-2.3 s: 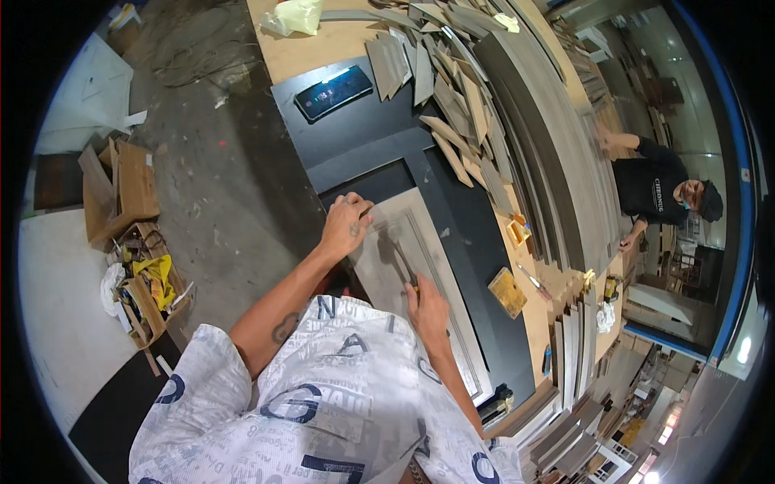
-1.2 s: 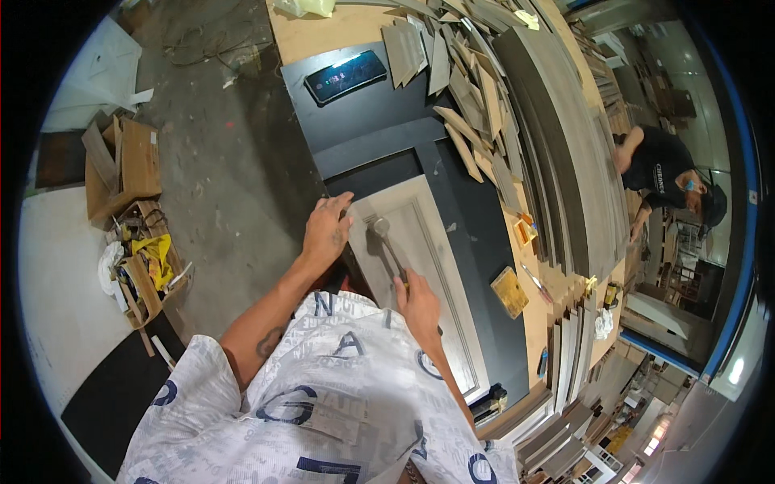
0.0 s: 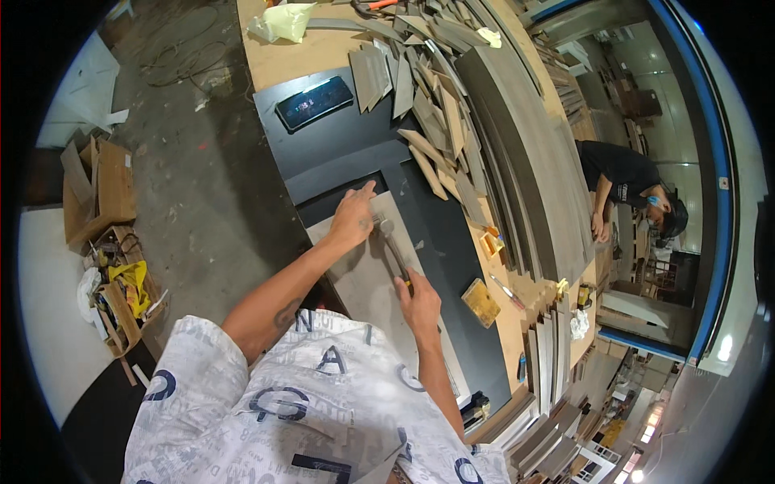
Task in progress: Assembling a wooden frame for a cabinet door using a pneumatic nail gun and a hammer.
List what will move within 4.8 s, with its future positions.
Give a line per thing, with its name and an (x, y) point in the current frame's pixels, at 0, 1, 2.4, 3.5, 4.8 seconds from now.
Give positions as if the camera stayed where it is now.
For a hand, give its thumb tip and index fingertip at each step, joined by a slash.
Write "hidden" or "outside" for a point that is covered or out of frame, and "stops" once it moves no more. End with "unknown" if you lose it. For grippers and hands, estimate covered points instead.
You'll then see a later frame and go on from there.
hammer with yellow and black handle: (403, 271) (402, 266) (397, 294) (377, 291) (409, 199)
left hand: (367, 213)/(373, 183) (368, 209)/(369, 179) (376, 214)/(382, 195) (318, 238)/(318, 224) (378, 226)/(367, 203)
right hand: (398, 281)/(409, 271) (399, 276)/(408, 272) (389, 296)/(398, 290) (372, 296)/(380, 289) (413, 205)/(416, 197)

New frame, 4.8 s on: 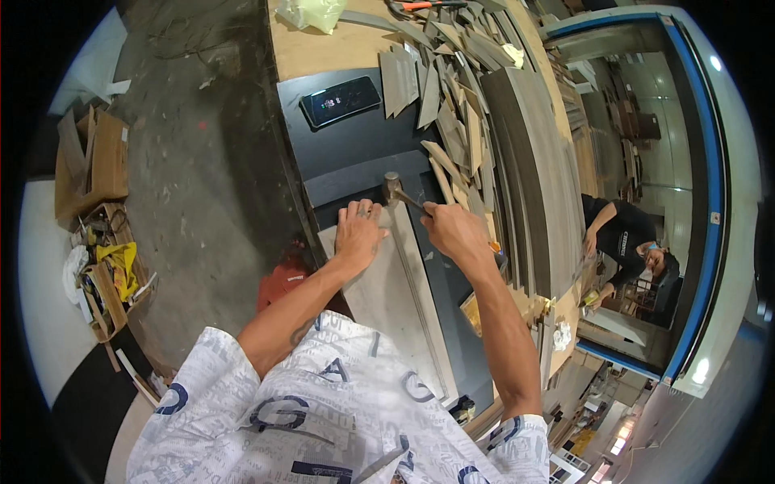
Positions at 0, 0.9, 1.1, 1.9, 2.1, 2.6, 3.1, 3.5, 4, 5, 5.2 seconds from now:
grey wooden cabinet door: (390, 296) (388, 292) (388, 292) (393, 309) (394, 310) (385, 318) (439, 338) (436, 341) (435, 329) stops
hammer with yellow and black handle: (426, 212) (425, 263) (421, 272) (392, 313) (409, 354) (428, 398) (453, 426) (466, 455) (475, 302) (456, 279) (481, 307)
left hand: (388, 232)/(379, 209) (382, 228)/(388, 202) (380, 229)/(384, 206) (346, 246)/(348, 215) (374, 232)/(378, 198) (379, 192)/(369, 173) (441, 208)/(416, 181) (423, 234)/(405, 195) (428, 262)/(413, 214) (428, 264)/(412, 219) (424, 245)/(414, 217)
right hand: (430, 218)/(433, 210) (420, 265)/(428, 259) (414, 274)/(421, 271) (389, 313)/(395, 315) (405, 355)/(411, 361) (426, 395)/(429, 399) (456, 419)/(458, 415) (467, 442)/(480, 443) (471, 299)/(471, 304) (451, 279)/(458, 288) (470, 305)/(471, 316)

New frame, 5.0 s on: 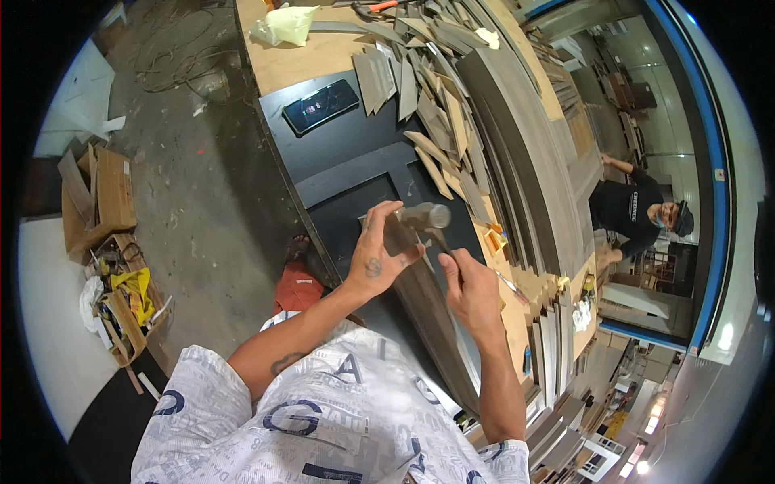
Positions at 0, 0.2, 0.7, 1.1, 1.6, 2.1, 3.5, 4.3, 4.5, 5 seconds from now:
grey wooden cabinet door: (430, 315) (431, 312) (425, 297) (428, 297) (432, 302) (419, 302) (416, 302) (429, 309) stops
hammer with yellow and black handle: (451, 259) (479, 285) (453, 293) (463, 322) (465, 351) (470, 369) (478, 360) (467, 258) (439, 257) (459, 260)
left hand: (422, 248)/(400, 205) (415, 229)/(402, 203) (404, 218)/(400, 210) (403, 217)/(400, 206) (397, 206)/(400, 200) (368, 214)/(365, 202) (373, 200)/(355, 215) (417, 244)/(387, 209) stops
right hand: (444, 260)/(454, 269) (467, 284)/(471, 296) (444, 288)/(451, 299) (456, 319)/(460, 329) (458, 348)/(462, 361) (472, 362)/(467, 360) (477, 361)/(477, 354) (457, 264)/(464, 272) (439, 262)/(448, 265) (444, 262)/(455, 271)

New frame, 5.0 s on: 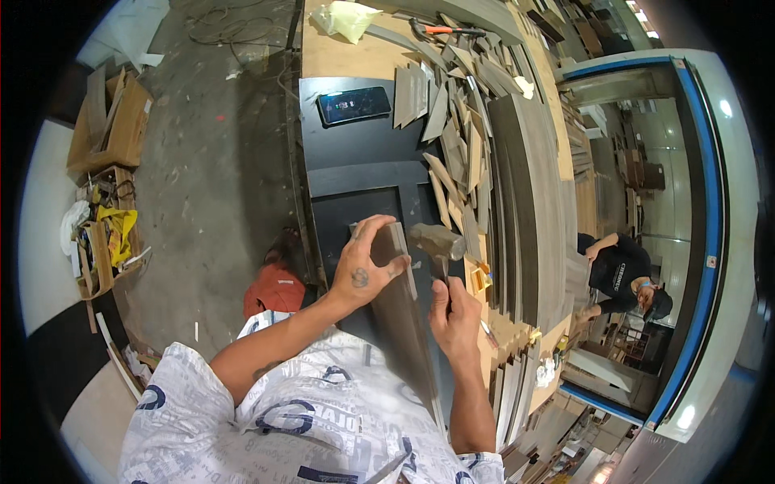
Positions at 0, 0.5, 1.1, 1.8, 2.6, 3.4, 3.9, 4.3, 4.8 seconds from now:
grey wooden cabinet door: (406, 321) (405, 322) (405, 321) (402, 322) (414, 355) (425, 386) (418, 373) (414, 354) (402, 349)
hammer with yellow and black handle: (446, 283) (437, 274) (446, 299) (433, 346) (439, 378) (451, 441) (429, 414) (426, 393) (422, 380)
left hand: (407, 261)/(391, 220) (406, 258)/(389, 219) (392, 225)/(389, 216) (390, 216)/(390, 210) (396, 296)/(417, 282) (411, 368)/(436, 372) (402, 349)/(426, 353) (392, 307)/(419, 307) (382, 218)/(394, 194)
right hand: (431, 282)/(439, 293) (427, 275)/(438, 288) (437, 299)/(441, 312) (432, 347)/(435, 356) (435, 381)/(435, 387) (449, 442)/(443, 447) (426, 415)/(421, 423) (423, 394)/(418, 403) (422, 382)/(414, 390)

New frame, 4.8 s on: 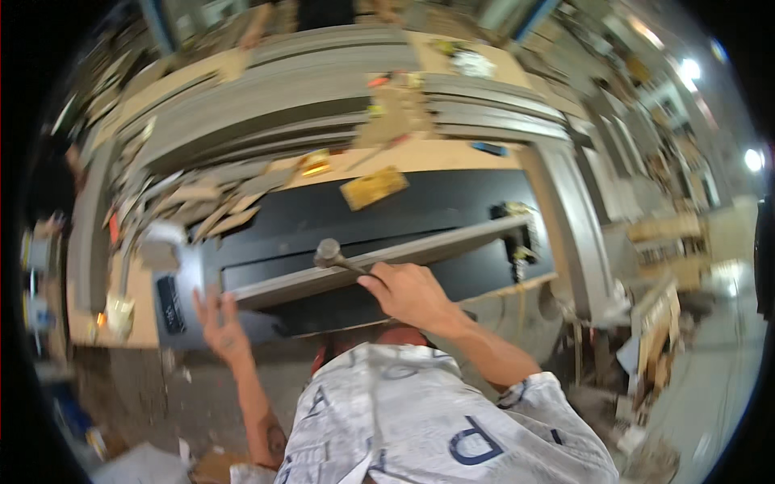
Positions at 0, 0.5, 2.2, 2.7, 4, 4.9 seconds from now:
grey wooden cabinet door: (369, 266) (367, 263) (495, 265) (587, 236) (572, 197) (572, 197)
hammer with yellow and black handle: (369, 276) (552, 250) hidden hidden (541, 252) (541, 252)
left hand: (228, 298)/(210, 286) (183, 291)/(187, 287) (283, 193)/(279, 180) (533, 134)/(515, 124) (492, 228)/(490, 232) (235, 234)/(243, 238)
right hand: (367, 280)/(386, 283) (554, 244)/(555, 252) (602, 295)/(604, 280) (608, 329)/(613, 330) (665, 269)/(658, 261) (624, 167)/(607, 91)

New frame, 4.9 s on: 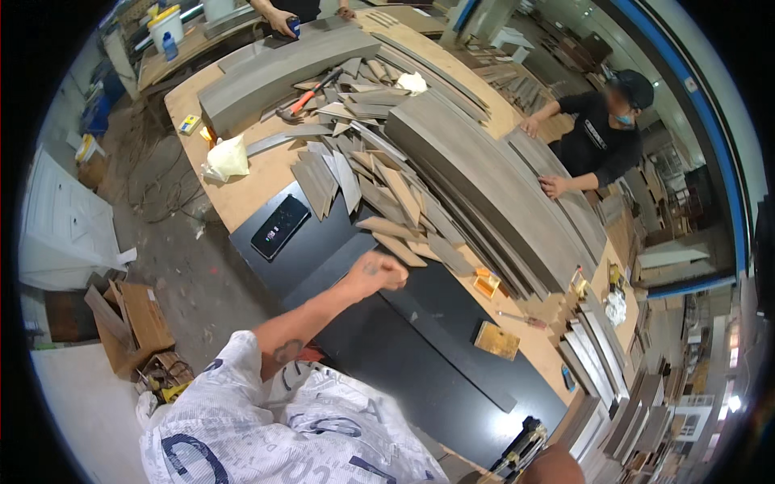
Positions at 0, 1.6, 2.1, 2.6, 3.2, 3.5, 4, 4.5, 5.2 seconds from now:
short mitered wood piece: hidden (377, 198) (419, 365) (425, 386) (486, 428) (484, 424) (489, 424) (499, 429) (502, 425)
long mitered wood strip: hidden (589, 360) (568, 437) outside outside outside outside (423, 472) (422, 473)
left hand: (404, 274)/(403, 280) (375, 208)/(389, 194) (407, 341)/(426, 352) (441, 391)/(455, 373) (491, 435)/(491, 423) outside/(481, 478) (447, 417)/(475, 410) (463, 424)/(485, 418) (465, 431)/(487, 421)
right hand: outside/(650, 475) (570, 340)/(564, 351) (545, 443)/(552, 434) outside outside outside outside (407, 480)/(433, 475) (403, 483)/(435, 478)

